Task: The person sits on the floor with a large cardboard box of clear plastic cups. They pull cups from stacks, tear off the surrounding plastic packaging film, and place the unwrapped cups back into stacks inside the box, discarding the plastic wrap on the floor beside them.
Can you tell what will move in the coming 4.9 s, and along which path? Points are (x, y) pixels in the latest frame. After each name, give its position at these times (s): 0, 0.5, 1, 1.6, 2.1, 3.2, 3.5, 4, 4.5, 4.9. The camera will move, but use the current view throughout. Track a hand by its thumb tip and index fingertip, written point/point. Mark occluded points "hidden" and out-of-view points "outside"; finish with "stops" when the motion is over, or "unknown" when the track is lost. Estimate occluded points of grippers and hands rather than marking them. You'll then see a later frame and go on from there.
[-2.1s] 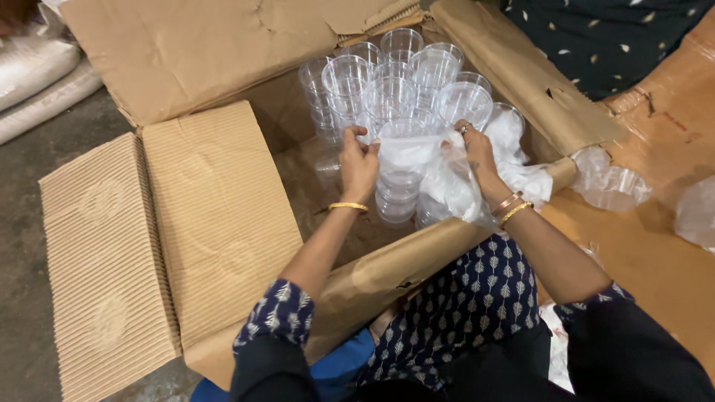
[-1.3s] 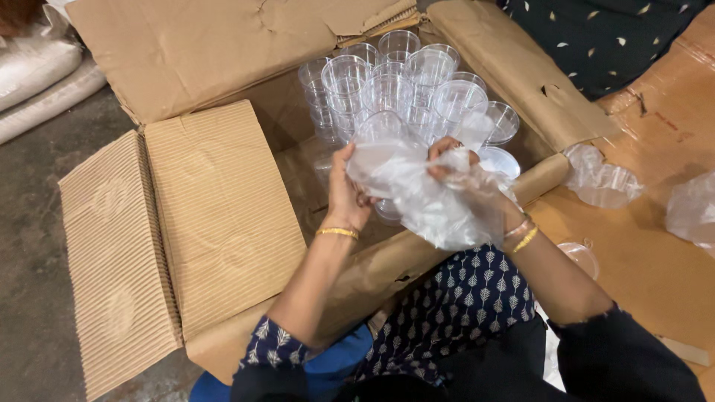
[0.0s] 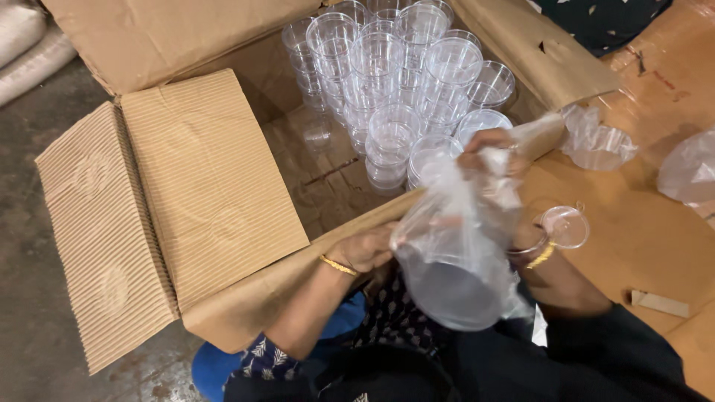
bunch of thin clear plastic bags: (492, 190) outside (604, 211) (446, 252) (472, 230) (441, 161) (431, 163) (441, 174) (444, 190) (470, 203)
clear plastic cup: (450, 279) (585, 198) (680, 227) stops
small clear plastic cup: (317, 134) (317, 134) (317, 134) (317, 134) (317, 134) (317, 134) (315, 142) (325, 149) (397, 123) hidden
corrugated cardboard sheet: (154, 207) (154, 207) (154, 207) (154, 207) (119, 219) (99, 224) stops
left hand: (400, 256)/(445, 225) (428, 267)/(439, 250) (397, 258)/(400, 236) (368, 217)/(365, 209) (136, 234)/(128, 227) (324, 158)/(339, 132) (315, 157)/(320, 138) (330, 160)/(325, 130) (402, 147)/(394, 102) (457, 188)/(448, 176)
right hand: (458, 186)/(465, 160) (662, 164)/(688, 140) (601, 176)/(593, 181) (453, 241)/(450, 216) (473, 209)/(479, 200) (417, 154)/(417, 148) (408, 155)/(408, 149) (412, 155)/(413, 149) (446, 151)/(447, 152) (468, 162)/(470, 164)

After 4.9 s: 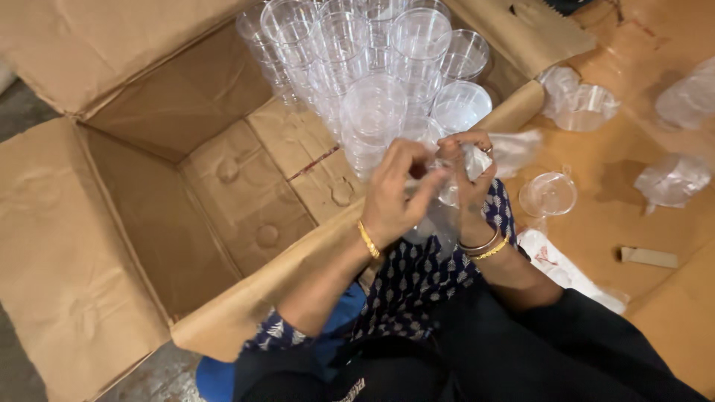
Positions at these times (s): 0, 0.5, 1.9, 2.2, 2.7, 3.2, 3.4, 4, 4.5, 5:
bunch of thin clear plastic bags: (452, 184) (449, 199) (423, 207) (416, 205) (432, 199) (431, 199) (424, 205) (420, 214) (427, 213) (428, 195)
left hand: (438, 171)/(427, 159) (413, 181)/(415, 174) (402, 213)/(406, 212) (367, 190)/(378, 199) (395, 203)/(396, 203) (398, 207)/(397, 206) (383, 201)/(382, 197) (370, 200)/(366, 189) (376, 204)/(372, 175) (351, 157)/(347, 141)
right hand: (447, 141)/(449, 143) (448, 152)/(448, 147) (417, 180)/(417, 187) (406, 188)/(408, 194) (445, 163)/(430, 176) (434, 174)/(423, 181) (430, 165)/(415, 178) (423, 171)/(414, 182) (428, 192)/(427, 191) (439, 141)/(453, 143)

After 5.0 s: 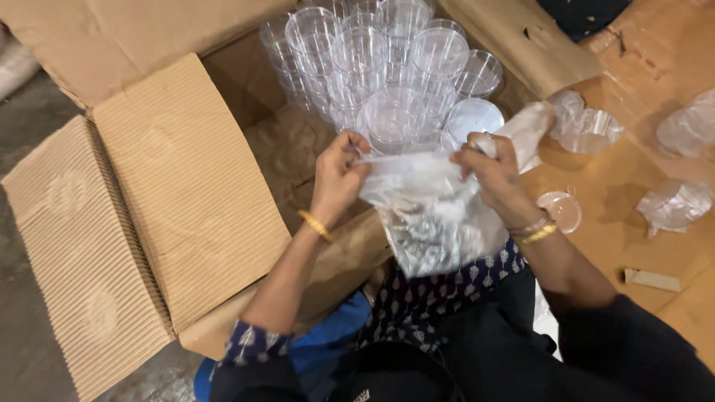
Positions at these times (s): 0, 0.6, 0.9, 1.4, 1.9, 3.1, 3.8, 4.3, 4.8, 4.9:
bunch of thin clear plastic bags: (441, 207) (459, 167) (488, 189) (544, 205) (593, 198) (455, 237) (441, 237) (438, 245) (442, 239) (445, 238)
clear plastic cup: (393, 119) (389, 125) (397, 188) (438, 231) outside stops
left hand: (367, 166)/(364, 150) (367, 123)/(360, 113) (367, 169)/(394, 154) (429, 250)/(437, 230) (419, 245)/(423, 230) (403, 236)/(402, 232) (406, 224)/(405, 218) (405, 223)/(404, 229) (417, 216)/(416, 217) (424, 222)/(420, 215)
right hand: (454, 154)/(467, 157) (434, 128)/(429, 119) (442, 149)/(438, 148) (490, 191)/(490, 180) (548, 164)/(564, 149) (432, 227)/(436, 206) (419, 222)/(430, 215) (430, 216)/(440, 208) (439, 213)/(468, 198) (442, 213)/(462, 196)

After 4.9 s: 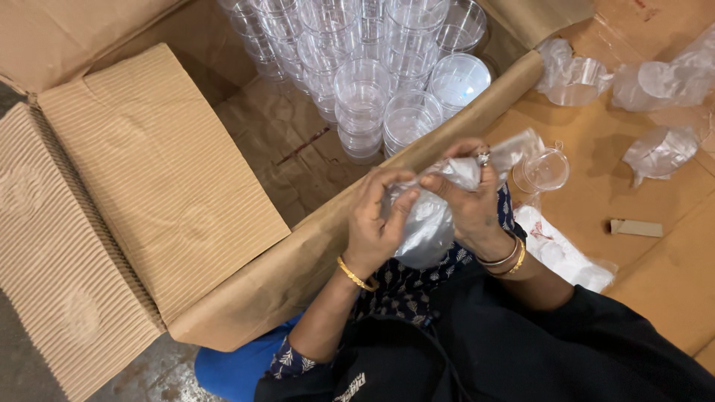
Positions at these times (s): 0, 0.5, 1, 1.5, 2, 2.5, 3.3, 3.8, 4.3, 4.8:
bunch of thin clear plastic bags: (432, 207) (439, 194) (476, 184) (449, 96) (456, 113) (486, 141) (570, 213) (592, 189) (611, 179) (491, 177)
clear plastic cup: (363, 88) (363, 88) (363, 88) (366, 96) (369, 82) (379, 141) (419, 191) (456, 285) (569, 87) (569, 87)
left hand: (410, 191)/(406, 184) (392, 191)/(394, 193) (355, 189)/(347, 168) (340, 91)/(343, 94) (326, 78)/(330, 60) (348, 129)/(364, 105) (410, 223)/(409, 172) (491, 311)/(520, 276) (528, 329)/(561, 274) (316, 77)/(294, 52)
right hand: (429, 180)/(449, 161) (432, 168)/(419, 177) (474, 159)/(490, 156) (406, 97)/(403, 75) (437, 66)/(422, 49) (465, 128)/(462, 115) (525, 216)/(535, 213) (534, 214)/(539, 202) (567, 145)/(570, 134) (440, 206)/(423, 188)

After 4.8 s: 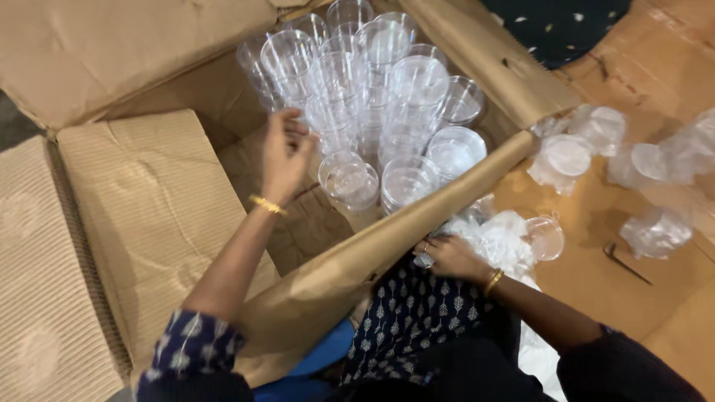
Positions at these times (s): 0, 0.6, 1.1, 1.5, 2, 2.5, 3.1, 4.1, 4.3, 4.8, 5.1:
bunch of thin clear plastic bags: (486, 240) (494, 241) (492, 238) (490, 238) (480, 238) (485, 236) (486, 236) (493, 232) (481, 258) outside (565, 380)
clear plastic cup: (344, 176) (352, 175) (428, 158) (424, 160) (424, 160) (424, 160) (424, 160) hidden hidden hidden hidden
clear plastic cup: hidden hidden (356, 174) (359, 184) (336, 159) (479, 126) (472, 115) stops
small clear plastic cup: hidden hidden hidden hidden (364, 189) (361, 191) (359, 193) (429, 126) hidden hidden hidden
left hand: (319, 136)/(301, 112) (360, 199)/(339, 150) (410, 202)/(424, 143) (357, 210)/(368, 164) (322, 188)/(319, 124) (478, 165)/(503, 101) (353, 222)/(369, 184) (455, 168)/(455, 88) (427, 195)/(414, 129) (402, 344)/(397, 300) outside
right hand: (434, 265)/(418, 245) (449, 287)/(434, 267) (443, 287)/(428, 268) (439, 280)/(421, 263) (427, 278)/(412, 262) (429, 275)/(412, 258) (433, 276)/(413, 257) (430, 262)/(422, 248) (422, 268)/(427, 266) outside outside

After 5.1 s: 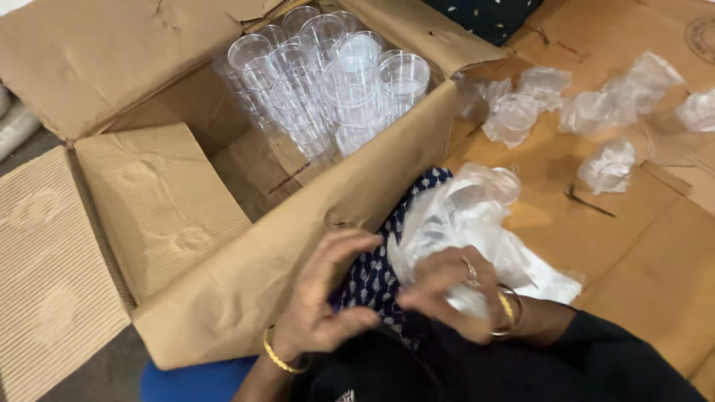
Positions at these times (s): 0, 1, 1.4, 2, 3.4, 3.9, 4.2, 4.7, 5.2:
bunch of thin clear plastic bags: (458, 234) (501, 180) (491, 143) (448, 123) (418, 155) (434, 149) (465, 123) (465, 114) (476, 147)
clear plastic cup: (403, 76) (403, 76) (403, 76) (403, 76) (403, 76) (403, 76) (403, 76) (403, 73) (420, 185)
large cardboard box: (257, 162) (250, 148) (263, 169) (271, 159) stops
left hand: (375, 308)/(365, 245) (360, 158)/(343, 116) (368, 200)/(383, 180) (362, 109)/(357, 83) (405, 126)/(403, 126) (373, 121)/(368, 103) (376, 93)/(364, 85) (377, 74)/(377, 65) (428, 160)/(437, 155)
right hand: (426, 336)/(431, 332) (496, 179)/(500, 142) (489, 148)/(497, 114) (441, 106)/(441, 82) (452, 80)/(437, 105) (458, 132)/(478, 127) (440, 82)/(450, 73) (445, 86)/(440, 71) (480, 115)/(477, 106)

